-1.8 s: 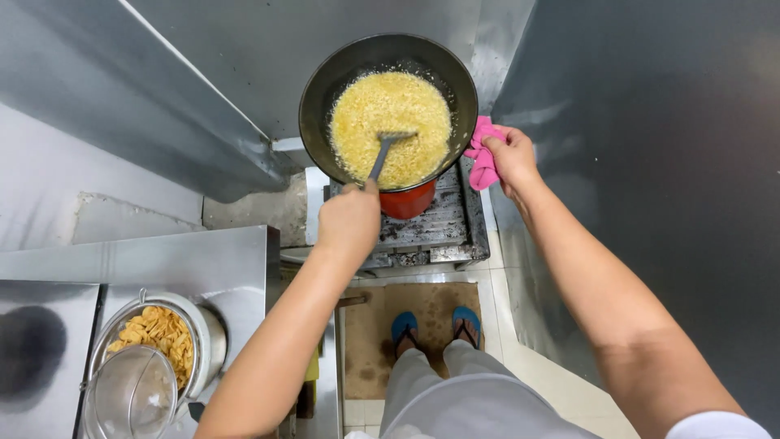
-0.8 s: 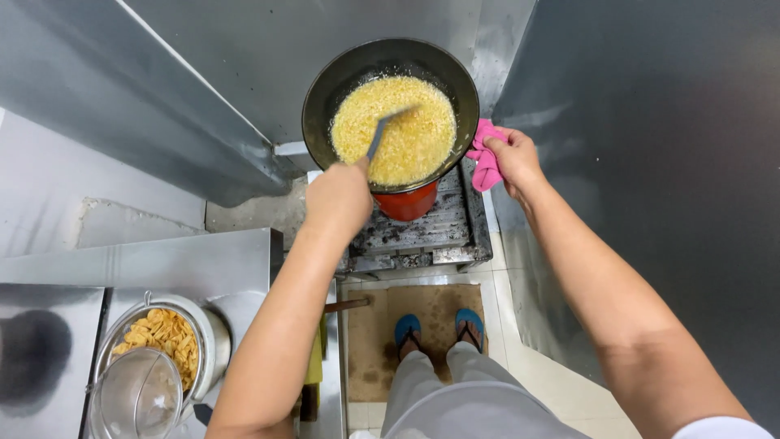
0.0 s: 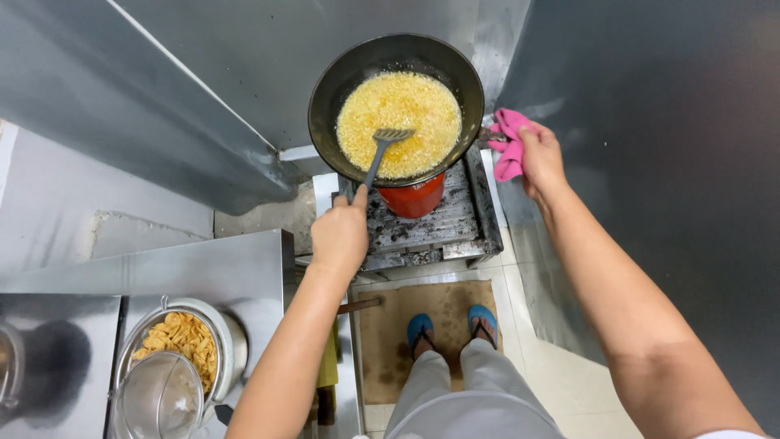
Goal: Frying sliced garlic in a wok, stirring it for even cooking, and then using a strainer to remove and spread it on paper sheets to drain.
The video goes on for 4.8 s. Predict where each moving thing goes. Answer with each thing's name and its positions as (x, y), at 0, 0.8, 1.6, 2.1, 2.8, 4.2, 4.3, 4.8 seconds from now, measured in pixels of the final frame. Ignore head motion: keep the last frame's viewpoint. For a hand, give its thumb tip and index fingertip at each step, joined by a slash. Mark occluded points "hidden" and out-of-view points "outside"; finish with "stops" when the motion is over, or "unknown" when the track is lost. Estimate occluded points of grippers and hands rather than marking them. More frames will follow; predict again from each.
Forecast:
gray slotted spatula: (377, 161) (366, 170) (366, 170) (366, 170) (366, 170) (345, 153) (340, 167) (376, 154)
pink cloth: (509, 143) (544, 394) (545, 374) (543, 375) (546, 380) (486, 142) stops
left hand: (353, 221)/(361, 193) (422, 169)/(422, 171) (423, 168)/(428, 170) (426, 167)/(432, 171) (425, 169)/(433, 173) (315, 207)/(320, 184) (297, 227)/(310, 202) (354, 214)/(360, 186)
right hand: (519, 121)/(517, 118) (548, 387)/(553, 385) (550, 374)/(559, 365) (547, 377)/(557, 364) (548, 381)/(560, 370) (494, 124)/(499, 116) (490, 122)/(495, 113) (487, 129)/(491, 122)

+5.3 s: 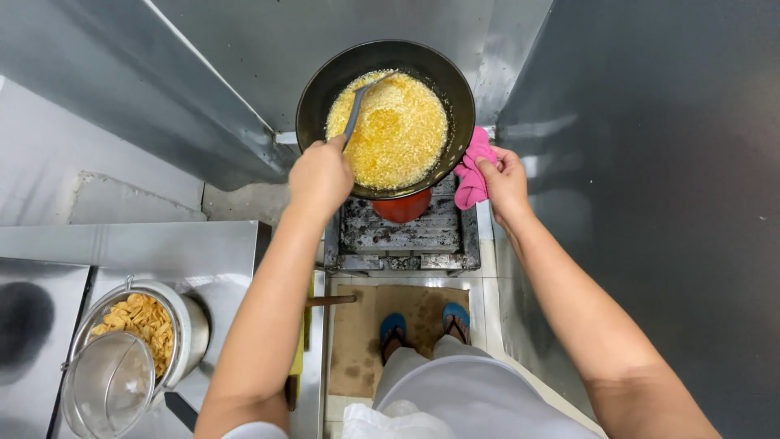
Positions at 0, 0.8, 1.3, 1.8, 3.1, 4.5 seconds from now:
gray slotted spatula: (355, 113) (345, 194) (352, 192) (366, 173) (375, 177) (388, 165)
left hand: (342, 161)/(346, 144) (308, 248)/(324, 229) (313, 246)/(330, 224) (348, 220)/(353, 209) (365, 222)/(365, 221) (376, 213)/(377, 207)

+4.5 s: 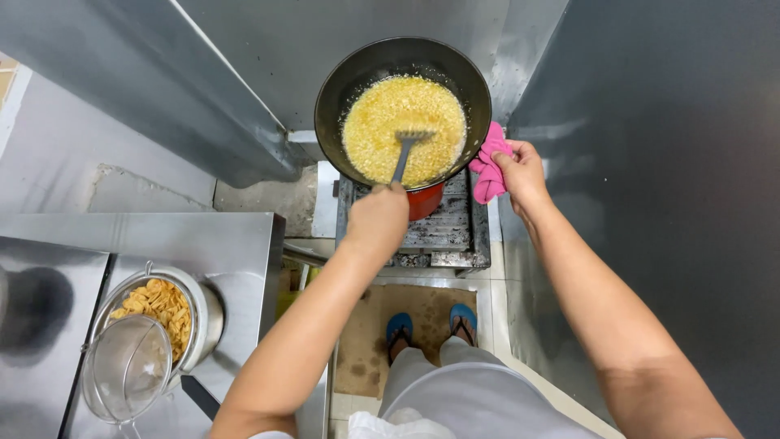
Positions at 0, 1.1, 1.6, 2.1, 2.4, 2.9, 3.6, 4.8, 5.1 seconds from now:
gray slotted spatula: (403, 156) (345, 190) (370, 127) (374, 154) (388, 172) (390, 151) (385, 171) (386, 141) (368, 125)
left hand: (391, 203)/(392, 197) (297, 232)/(316, 221) (348, 174)/(354, 158) (352, 211)/(361, 186) (363, 229)/(374, 204) (371, 204)/(377, 184) (379, 216)/(377, 216) (364, 182)/(369, 169) (349, 177)/(353, 163)

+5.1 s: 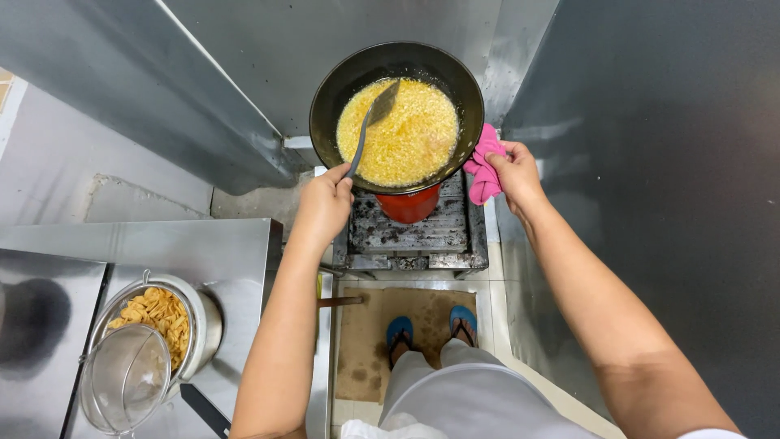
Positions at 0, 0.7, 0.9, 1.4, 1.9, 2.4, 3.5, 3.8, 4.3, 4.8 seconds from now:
gray slotted spatula: (363, 130) (359, 100) (386, 99) (414, 130) (352, 182) (319, 179) (375, 126) (381, 142) (355, 176) (342, 195)
left hand: (346, 182)/(350, 168) (339, 139)/(344, 129) (362, 140)/(367, 131) (375, 167)/(386, 156) (302, 207)/(317, 199) (275, 221)/(283, 215) (354, 171)/(364, 158) (354, 185)/(365, 175) (318, 213)/(331, 207) (307, 230)/(314, 226)

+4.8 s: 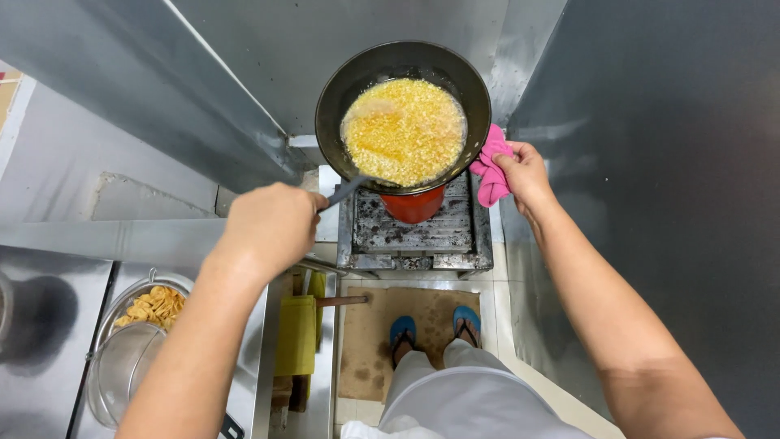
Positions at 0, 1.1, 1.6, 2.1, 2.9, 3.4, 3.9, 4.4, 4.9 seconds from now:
gray slotted spatula: (345, 191) (375, 139) (358, 181) (347, 192) (390, 132) (406, 164) (362, 182) (369, 181) (392, 135)
left hand: (309, 226)/(316, 222) (352, 181)/(359, 177) (329, 226)/(337, 229) (307, 227)/(320, 228) (378, 176)/(382, 167) (382, 209)/(386, 204) (328, 214)/(337, 209) (338, 223)/(347, 217) (367, 177)/(377, 167)

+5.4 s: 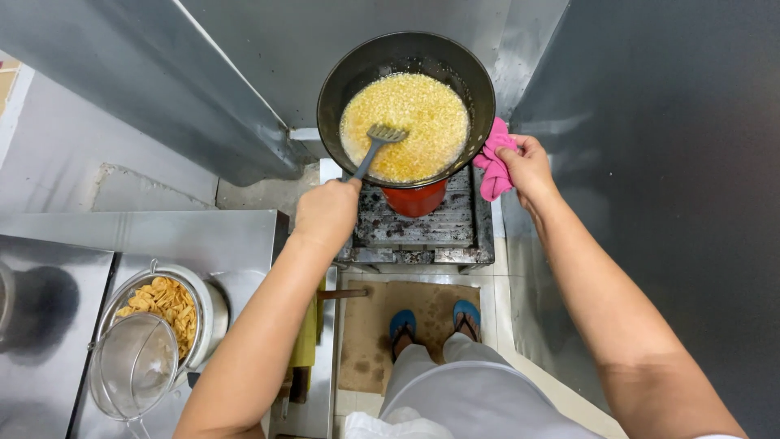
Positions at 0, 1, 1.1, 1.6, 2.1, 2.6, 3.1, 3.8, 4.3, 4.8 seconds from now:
gray slotted spatula: (369, 157) (363, 156) (367, 144) (377, 165) (348, 135) (353, 131) (357, 159) (351, 183) (349, 169) (348, 160)
pink cloth: (495, 160) (495, 161) (495, 161) (500, 161) (536, 180) (536, 331) (529, 377) (530, 358) (538, 364) (539, 356)
left hand: (343, 198)/(353, 193) (339, 199)/(346, 187) (352, 196)/(355, 184) (367, 223)/(368, 209) (342, 220)/(342, 200) (348, 222)/(347, 202) (347, 239)/(349, 222) (349, 248)/(347, 229) (341, 234)/(344, 219) (341, 228)/(342, 214)
right hand: (499, 145)/(505, 138) (496, 147)/(504, 139) (497, 146)/(504, 138) (504, 141)/(507, 137) (556, 167)/(554, 164) (551, 324)/(539, 325) (541, 369)/(534, 370) (536, 351)/(529, 345) (549, 355)/(547, 355) (550, 346)/(552, 347)

